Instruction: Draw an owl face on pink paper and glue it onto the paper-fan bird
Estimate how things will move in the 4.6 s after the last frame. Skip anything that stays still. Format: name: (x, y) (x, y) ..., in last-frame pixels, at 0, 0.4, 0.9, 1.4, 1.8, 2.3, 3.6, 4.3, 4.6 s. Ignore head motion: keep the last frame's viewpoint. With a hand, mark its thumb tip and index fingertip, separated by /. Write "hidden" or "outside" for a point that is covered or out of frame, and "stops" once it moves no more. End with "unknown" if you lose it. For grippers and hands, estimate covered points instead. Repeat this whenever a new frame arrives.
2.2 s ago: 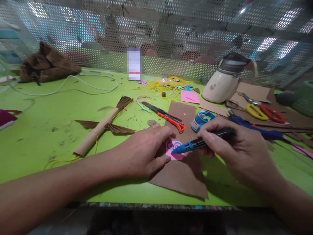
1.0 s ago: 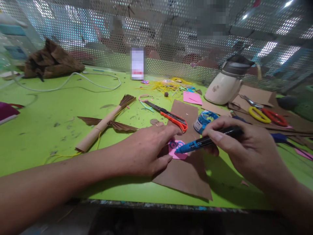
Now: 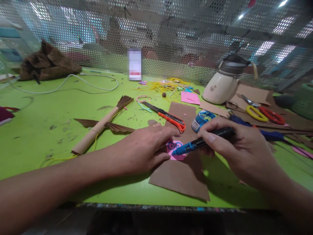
left hand: (174, 154)/(179, 145) (173, 155)/(181, 138) (172, 155)/(181, 138) (172, 156)/(181, 136) stops

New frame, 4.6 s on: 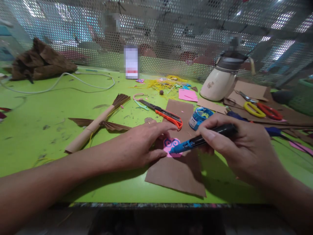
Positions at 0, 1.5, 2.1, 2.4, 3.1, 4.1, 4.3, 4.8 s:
black marker pen with blue-painted tip: (202, 139) (204, 139) (203, 141) (213, 136) (204, 140) (203, 137) (204, 136) (203, 139)
right hand: (201, 131)/(202, 143) (204, 130)/(205, 143) (203, 131)/(205, 144) (211, 125)/(213, 139) (201, 130)/(204, 142) (200, 126)/(205, 140) stops

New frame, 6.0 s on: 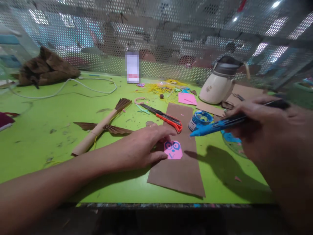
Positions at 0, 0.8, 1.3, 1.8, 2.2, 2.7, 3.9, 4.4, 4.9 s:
black marker pen with blue-painted tip: (236, 120) (215, 111) (245, 101) (205, 138) (202, 140) (201, 137) stops
right hand: (239, 105)/(241, 113) (210, 103)/(213, 115) (254, 91)/(254, 98) (201, 126)/(203, 136) (197, 129)/(199, 137) (198, 127)/(201, 138) (198, 126)/(200, 137) stops

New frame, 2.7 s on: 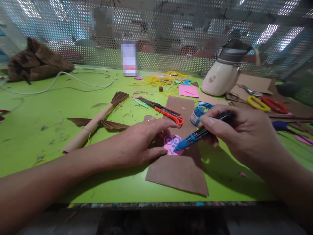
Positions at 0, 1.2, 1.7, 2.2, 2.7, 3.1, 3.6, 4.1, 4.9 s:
black marker pen with blue-painted tip: (204, 131) (205, 131) (205, 130) (206, 131) (207, 133) (208, 131) (208, 133) (208, 134) (254, 91)
left hand: (165, 151)/(178, 129) (165, 151)/(178, 128) (166, 150)/(178, 128) (166, 150)/(179, 128) (167, 150)/(179, 128) (166, 150)/(178, 128) (167, 150)/(179, 128) (167, 150)/(179, 129) (162, 147)/(173, 133)
right hand: (200, 120)/(203, 132) (201, 119)/(203, 131) (200, 119)/(204, 131) (201, 118)/(205, 130) (201, 120)/(207, 135) (204, 118)/(209, 132) (202, 120)/(211, 137) (203, 120)/(210, 135) (270, 73)/(266, 83)

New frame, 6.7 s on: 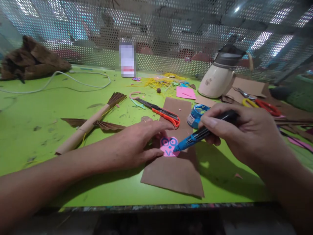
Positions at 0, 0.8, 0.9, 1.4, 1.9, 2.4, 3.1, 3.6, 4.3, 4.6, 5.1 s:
right hand: (200, 121)/(203, 131) (197, 125)/(201, 137) (198, 125)/(202, 138) (198, 122)/(203, 135) (198, 124)/(204, 138) (199, 124)/(205, 139) (197, 121)/(203, 134) (197, 121)/(203, 134) (200, 117)/(206, 132) (202, 116)/(205, 130) (200, 118)/(206, 133)

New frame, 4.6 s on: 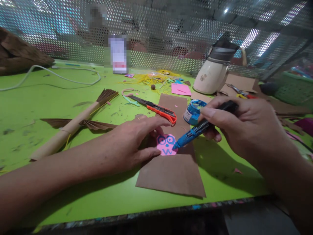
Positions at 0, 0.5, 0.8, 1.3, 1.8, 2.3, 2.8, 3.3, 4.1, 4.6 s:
black marker pen with blue-painted tip: (205, 125) (205, 127) (205, 131) (206, 127) (241, 88) (219, 93) (248, 93) (208, 126) (204, 127) (206, 125)
right hand: (200, 110)/(204, 125) (199, 112)/(205, 128) (198, 117)/(205, 133) (203, 112)/(205, 120) (254, 71)/(252, 80) (217, 84)/(217, 96) (261, 72)/(265, 85) (205, 109)/(205, 119) (199, 113)/(202, 127) (201, 111)/(203, 123)

